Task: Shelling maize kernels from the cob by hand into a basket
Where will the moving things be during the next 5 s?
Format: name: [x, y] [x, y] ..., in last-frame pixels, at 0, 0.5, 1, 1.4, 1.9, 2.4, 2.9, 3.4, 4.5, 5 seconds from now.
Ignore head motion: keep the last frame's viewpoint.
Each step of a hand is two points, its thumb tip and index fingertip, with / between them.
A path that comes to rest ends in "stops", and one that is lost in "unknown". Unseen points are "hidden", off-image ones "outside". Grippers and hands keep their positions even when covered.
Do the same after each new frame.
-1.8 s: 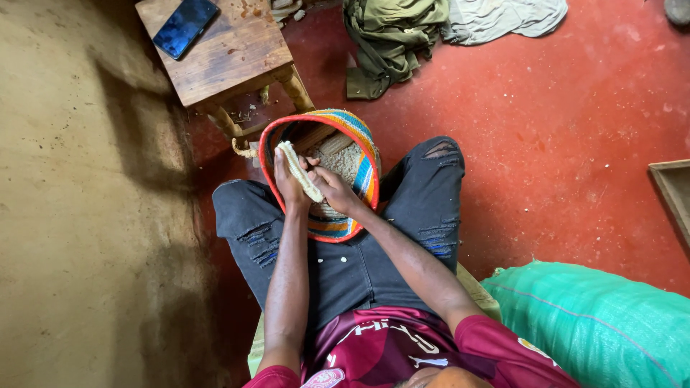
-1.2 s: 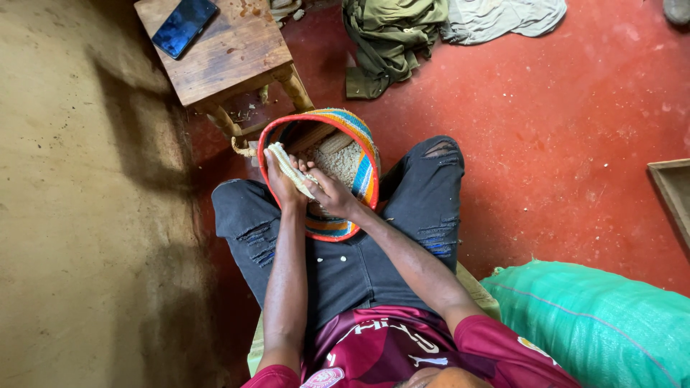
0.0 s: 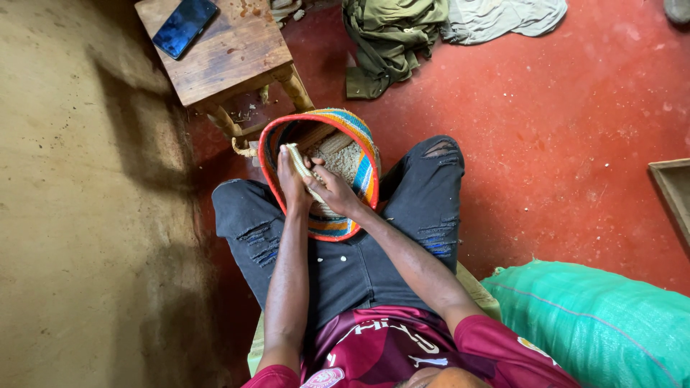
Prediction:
white maize cob: [305, 172] [320, 176] [318, 176] [319, 178] [323, 180] [322, 181] [328, 181] [334, 180] [310, 178] [305, 169]
left hand: [283, 149]/[296, 147] [300, 152]/[318, 155] [297, 152]/[316, 153] [304, 151]/[319, 152] [317, 155]/[328, 154] [322, 155]/[327, 151] [328, 155]/[328, 148] [338, 155]/[334, 147] [302, 149]/[294, 147] [289, 147]/[297, 146]
right hand: [305, 177]/[302, 173] [313, 157]/[305, 158] [310, 158]/[305, 156] [313, 147]/[306, 154] [315, 141]/[315, 158] [312, 149]/[302, 154] [323, 143]/[317, 155] [339, 146]/[335, 155] [310, 158]/[305, 176] [308, 160]/[311, 178]

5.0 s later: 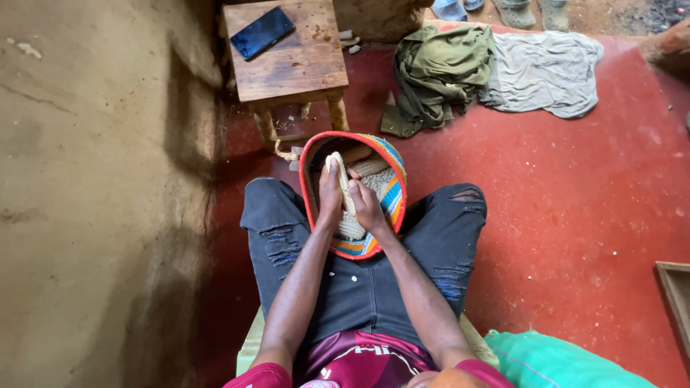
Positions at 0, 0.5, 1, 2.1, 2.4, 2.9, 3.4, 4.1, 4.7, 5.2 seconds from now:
left hand: [332, 160]/[339, 161] [331, 158]/[339, 158] [347, 158]/[351, 153] [322, 159]/[338, 159] [316, 158]/[331, 158] [310, 159]/[327, 157] [314, 158]/[330, 159] [326, 158]/[345, 153] [332, 158]/[340, 161] [324, 161]/[339, 162]
right hand: [350, 176]/[347, 193] [342, 180]/[338, 177] [359, 177]/[349, 188] [349, 181]/[336, 184] [340, 189]/[336, 190] [340, 190]/[334, 188] [342, 186]/[334, 189] [349, 185]/[341, 179] [349, 184]/[345, 177] [341, 190]/[342, 182]

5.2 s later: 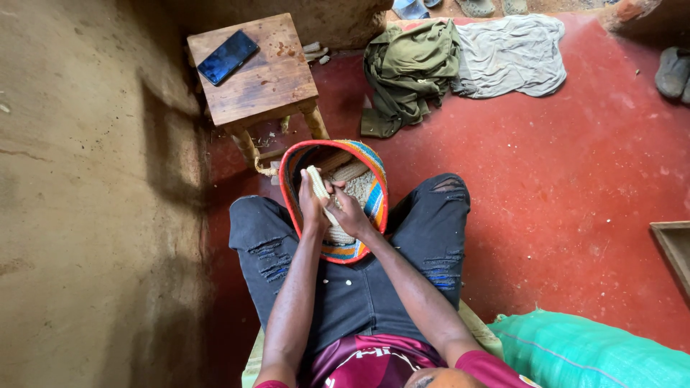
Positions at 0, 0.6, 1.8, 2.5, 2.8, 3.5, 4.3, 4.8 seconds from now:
white maize cob: [322, 194] [315, 194] [331, 201] [331, 204] [328, 203] [334, 207] stops
left hand: [302, 173]/[317, 172] [292, 175]/[309, 171] [318, 173]/[336, 179] [316, 180]/[327, 179] [313, 181]/[324, 181] [318, 178]/[329, 179] stops
right hand: [322, 200]/[322, 191] [319, 203]/[320, 201] [338, 188]/[333, 202] [325, 185]/[323, 194] [322, 183]/[322, 189] [331, 177]/[321, 175] [321, 179]/[318, 175] [338, 177]/[326, 175]

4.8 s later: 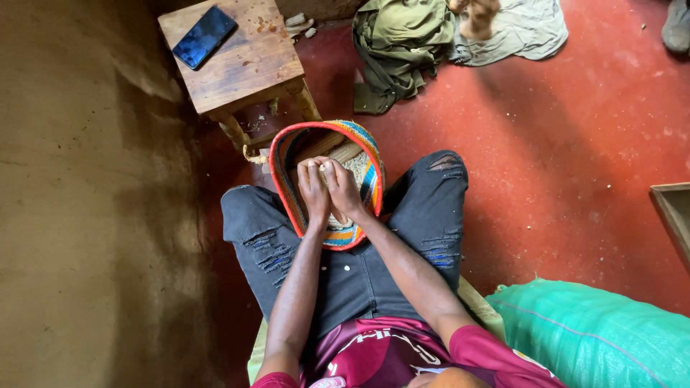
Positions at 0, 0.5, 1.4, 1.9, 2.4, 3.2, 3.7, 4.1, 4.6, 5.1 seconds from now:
white maize cob: [330, 192] [329, 194] [324, 183] [312, 179] [320, 176] [313, 173] [309, 178] stops
left hand: [307, 165]/[321, 166] [305, 161]/[319, 162] [312, 159]/[323, 167] [291, 155]/[312, 161] [300, 150]/[318, 158] [283, 147]/[302, 151] [291, 152]/[298, 148] [295, 155]/[298, 149] [286, 154]/[296, 147] [279, 155]/[296, 148]
right hand: [327, 162]/[315, 159] [316, 165]/[310, 161] [321, 166]/[314, 162] [310, 180]/[314, 186] [329, 168]/[329, 182] [319, 170]/[312, 178] [317, 175]/[310, 176] [306, 179]/[305, 170] [322, 170]/[314, 182] [317, 177]/[312, 184]

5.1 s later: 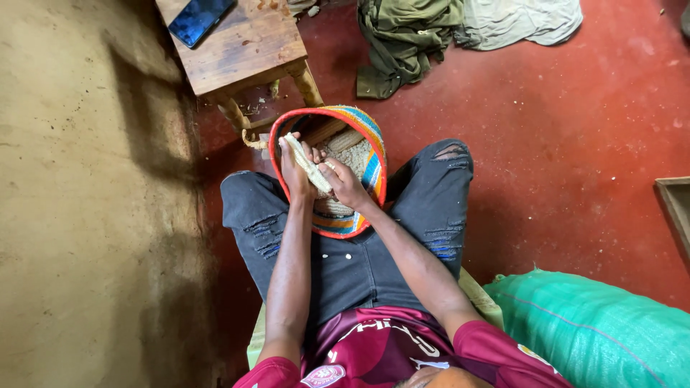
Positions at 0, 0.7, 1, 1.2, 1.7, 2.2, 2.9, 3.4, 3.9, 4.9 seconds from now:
white maize cob: [307, 164] [301, 164] [304, 166] [316, 167] [320, 171] [318, 172] [315, 173] [321, 173] [325, 175] [325, 179]
left hand: [280, 140]/[298, 133] [270, 142]/[293, 134] [282, 140]/[299, 136] [298, 139]/[312, 140] [306, 139]/[315, 142] [294, 142]/[312, 147] [289, 142]/[309, 147] [299, 140]/[316, 147] [312, 136]/[332, 146] [307, 148]/[323, 157]

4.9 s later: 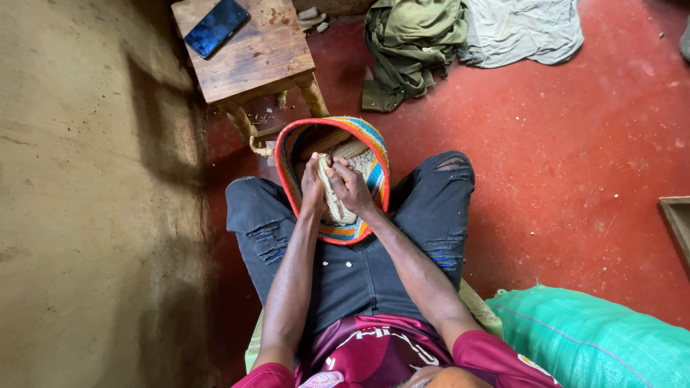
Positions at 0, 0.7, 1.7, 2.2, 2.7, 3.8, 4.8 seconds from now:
white maize cob: [330, 185] [335, 185] [339, 186] [335, 186] [333, 185] [316, 184] [319, 176]
left hand: [313, 155]/[328, 165] [329, 158]/[344, 157] [318, 156]/[338, 150] [306, 156]/[324, 161] [326, 151]/[327, 160] [299, 145]/[300, 155] [284, 145]/[302, 141]
right hand: [328, 170]/[327, 177] [329, 161]/[323, 169] [324, 157]/[325, 164] [328, 159]/[324, 157] [337, 162]/[324, 164] [311, 178]/[313, 183] [325, 169]/[320, 177]

